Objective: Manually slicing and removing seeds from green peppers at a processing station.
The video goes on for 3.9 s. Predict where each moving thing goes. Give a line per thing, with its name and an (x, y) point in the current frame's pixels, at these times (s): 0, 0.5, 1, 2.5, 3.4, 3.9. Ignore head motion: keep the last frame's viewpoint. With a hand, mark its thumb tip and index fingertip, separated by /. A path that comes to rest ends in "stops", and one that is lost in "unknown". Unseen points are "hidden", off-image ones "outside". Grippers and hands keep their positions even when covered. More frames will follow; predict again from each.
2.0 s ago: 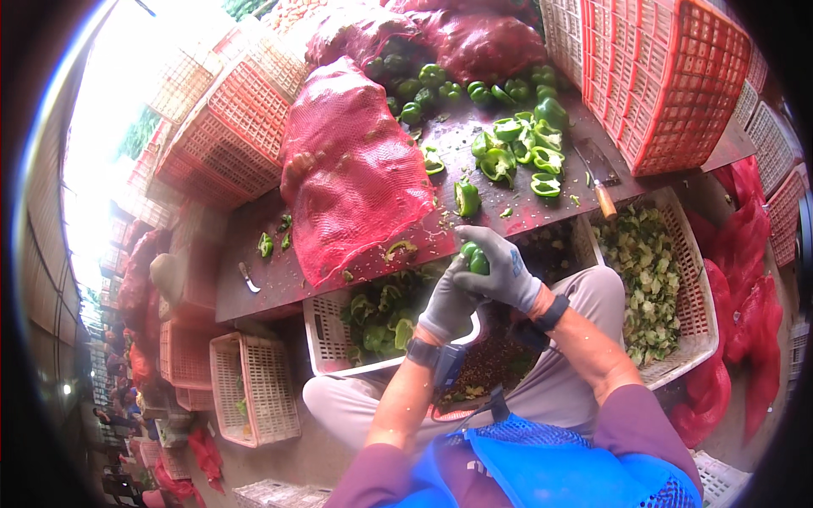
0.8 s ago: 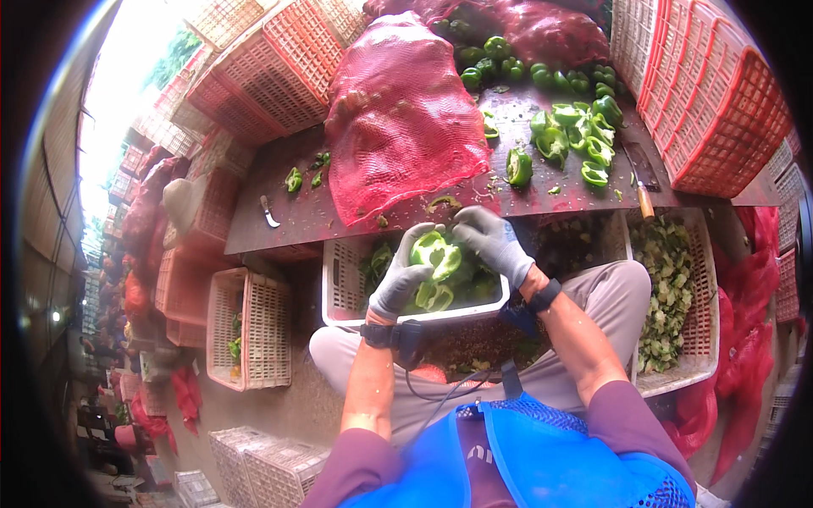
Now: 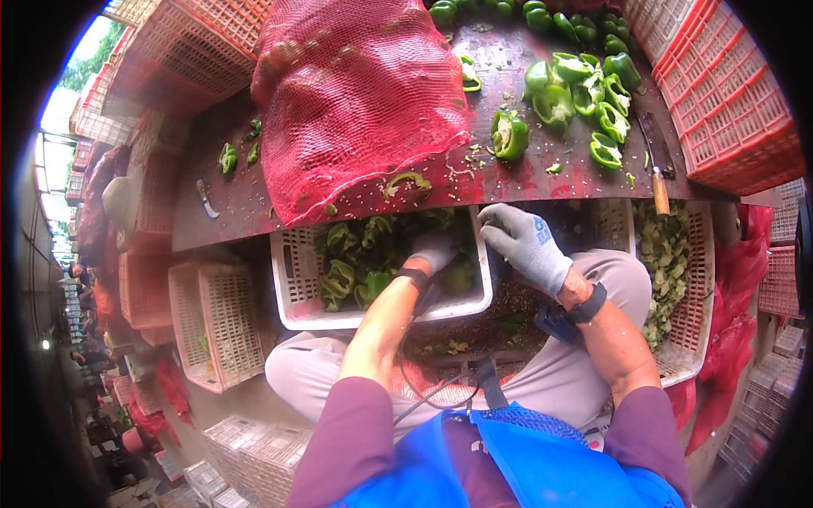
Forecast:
green pepper piece: hidden (451, 252) (397, 232) hidden hidden hidden
green pepper half: (509, 133) (509, 133) (509, 133) (408, 225) (431, 266) (418, 270)
left hand: (458, 247)/(451, 236) (444, 276)/(452, 269) (358, 226)/(360, 221) (394, 229)/(426, 212) (424, 261)/(420, 237) (405, 267)/(411, 249)
right hand: (486, 234)/(483, 220) (443, 281)/(432, 238) (397, 247)/(406, 219) (413, 248)/(419, 199) (437, 265)/(435, 215) (439, 272)/(425, 217)

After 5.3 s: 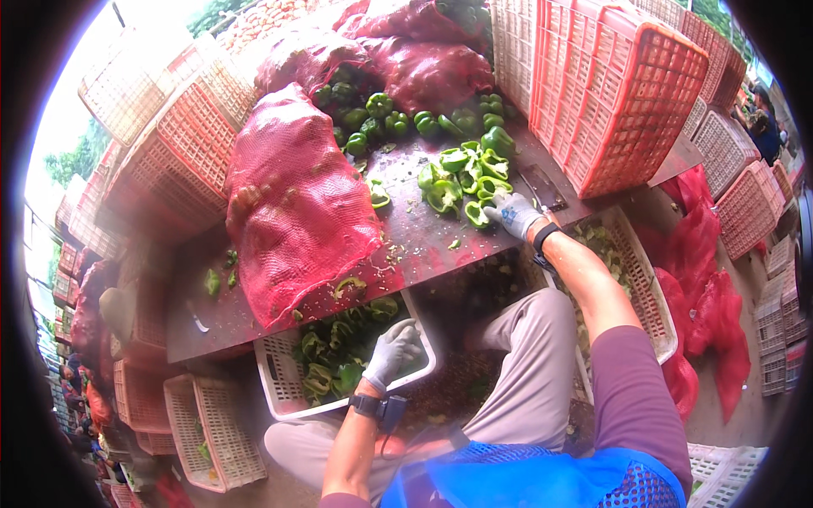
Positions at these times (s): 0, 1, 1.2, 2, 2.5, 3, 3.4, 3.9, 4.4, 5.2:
green pepper half: (479, 212) (401, 296) (402, 299) hidden hidden hidden hidden hidden hidden hidden
green pepper half: (379, 194) (379, 194) (379, 194) (379, 194) (372, 190) (373, 260) (384, 306) hidden hidden hidden
green pepper half: (442, 196) (442, 196) (442, 196) (442, 196) (442, 196) (442, 196) (442, 196) (442, 196) (443, 196) (380, 325)
left hand: (407, 330)/(411, 325) (386, 284)/(398, 277) (392, 291)/(399, 281) (400, 357)/(389, 339) (400, 353)/(388, 340) (379, 300)/(372, 286) (379, 313)/(383, 293) (391, 335)/(374, 319) (409, 324)/(403, 308) (391, 319)/(383, 313)
right hand: (499, 220)/(494, 218) (410, 316)/(410, 301) (407, 319)/(407, 310) (466, 231)/(459, 219) (380, 207)/(380, 193) (386, 266)/(390, 254) (394, 309)/(391, 305) (515, 233)/(518, 215) (443, 201)/(459, 190) (392, 328)/(379, 302)

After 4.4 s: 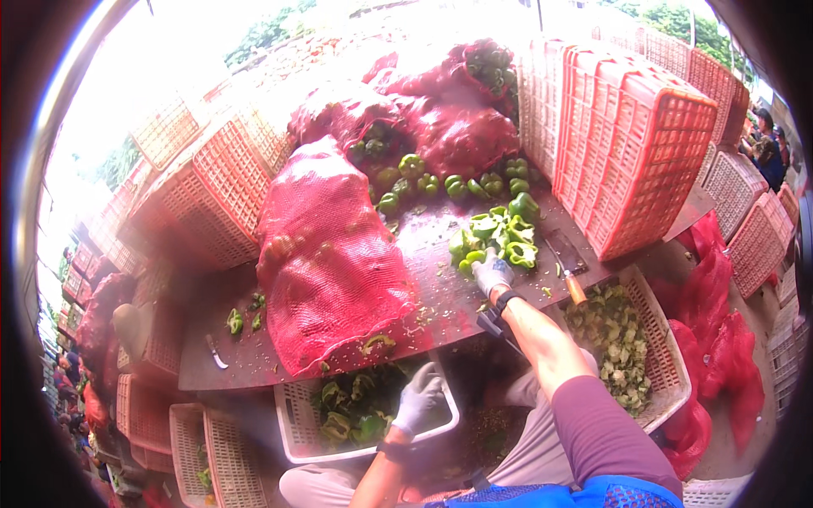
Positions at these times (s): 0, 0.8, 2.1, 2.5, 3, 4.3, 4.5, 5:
green pepper half: (473, 260) (409, 382) hidden hidden hidden hidden hidden hidden
green pepper half: (521, 254) (521, 254) (519, 262) (466, 303) (419, 376) hidden hidden hidden
green pepper half: hidden hidden hidden hidden hidden (480, 226) (483, 226) (384, 365)
left hand: (435, 381)/(429, 365) (419, 375)/(410, 370) (418, 406)/(400, 393) (434, 364)/(432, 354) (431, 371)/(423, 356) (434, 407)/(425, 386) (433, 389)/(412, 373) (392, 372)/(380, 353)
right hand: (472, 265)/(487, 254) (420, 384)/(410, 360) (520, 257)/(537, 240) (468, 303)/(465, 276) (430, 372)/(410, 346) (476, 243)/(472, 233) (471, 248)/(470, 239) (393, 367)/(396, 352)

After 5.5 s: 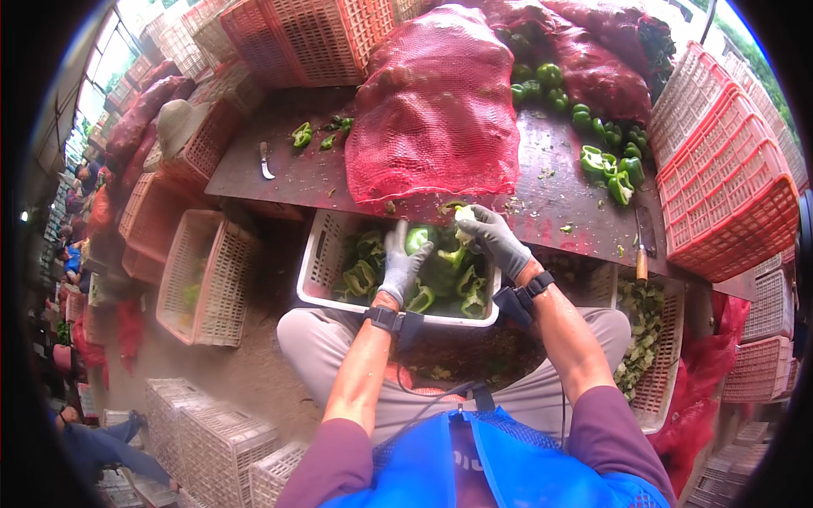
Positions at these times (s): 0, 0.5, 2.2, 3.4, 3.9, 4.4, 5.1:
green pepper half: (418, 239) (455, 249) hidden hidden hidden hidden hidden
green pepper half: (593, 160) (593, 160) (493, 230) hidden hidden hidden hidden
green pepper half: hidden hidden (598, 166) (598, 166) (594, 166) (509, 227) (479, 248)
left hand: (426, 244)/(405, 223) (451, 251)/(443, 249) (473, 224)/(488, 216) (450, 285)/(438, 261) (446, 289)/(431, 278) (513, 241)/(505, 220) (481, 246)/(485, 237)
right hand: (459, 223)/(454, 217) (454, 257)/(462, 250) (514, 246)/(517, 223) (626, 235)/(633, 229) (595, 164)/(601, 168) (514, 238)/(526, 224) (564, 237)/(561, 239)

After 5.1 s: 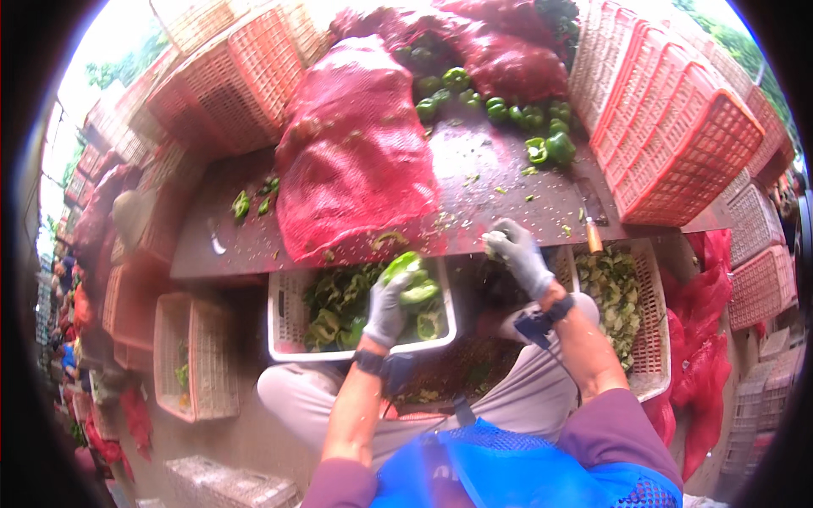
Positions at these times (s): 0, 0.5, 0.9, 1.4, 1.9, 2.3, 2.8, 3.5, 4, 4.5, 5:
green pepper half: (536, 150) (536, 150) (519, 147) (419, 261) (396, 298) hidden hidden hidden hidden hidden hidden
green pepper half: (516, 116) (516, 116) (516, 116) (516, 116) (516, 116) (514, 115) (487, 134) (418, 270) (418, 303) hidden hidden
left hand: (406, 275)/(410, 264) (382, 302)/(369, 290) (421, 314)/(419, 303) (419, 265)/(422, 263) (400, 309)/(382, 296) (417, 332)/(397, 331) (421, 316)/(401, 311) (416, 271)/(412, 260) (411, 296)/(413, 283) (316, 295)/(310, 298) (418, 296)/(413, 280)
right hand: (485, 240)/(485, 242) (527, 174)/(535, 164) (512, 168)/(513, 166) (430, 297)/(421, 288) (579, 249)/(577, 241) (519, 131)/(525, 116) (499, 151)/(494, 147) (432, 288)/(430, 270) (428, 279)/(428, 284) (597, 258)/(600, 249) (561, 165)/(567, 149)

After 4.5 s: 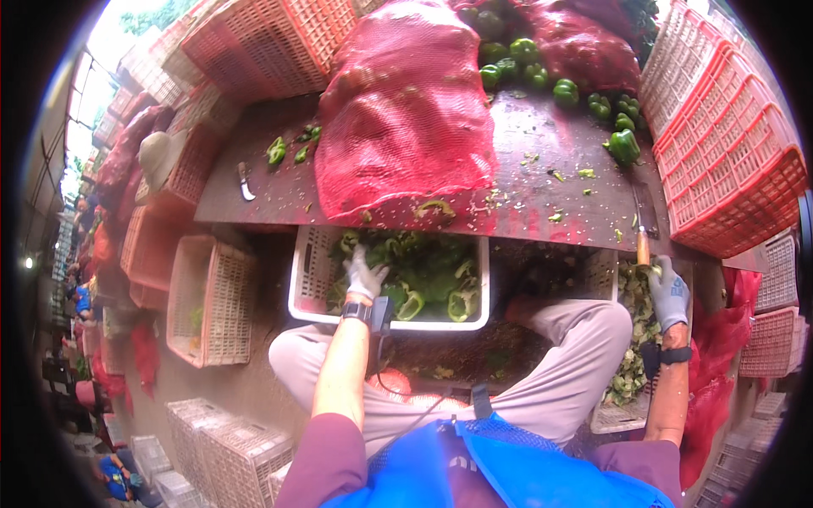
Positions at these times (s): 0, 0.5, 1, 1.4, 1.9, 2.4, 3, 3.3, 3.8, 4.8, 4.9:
large green pepper: (622, 147) (631, 151) (630, 152) (624, 147) (528, 196) (467, 242) (470, 248) (465, 252) (457, 267) (448, 259) (445, 262)
green pepper half: hidden hidden hidden hidden hidden (541, 197) (564, 194) stops
left hand: (360, 250)/(353, 251) (468, 273)/(467, 255) (438, 230)/(435, 227) (422, 277)/(415, 272) (526, 202)/(503, 180) (446, 225)/(475, 215) (456, 237)/(477, 218) (454, 241)/(472, 222) (451, 252)/(461, 236) (432, 243)/(451, 239) (430, 246)/(448, 241)
right hand: (651, 278)/(655, 269) (635, 172)/(643, 157) (633, 173)/(644, 157) (616, 163)/(633, 138) (525, 219)/(538, 174) (544, 200)/(535, 182) (478, 288)/(469, 253) (471, 290)/(470, 264) (455, 302)/(459, 294) (466, 287)/(464, 273) (462, 291)/(463, 285)

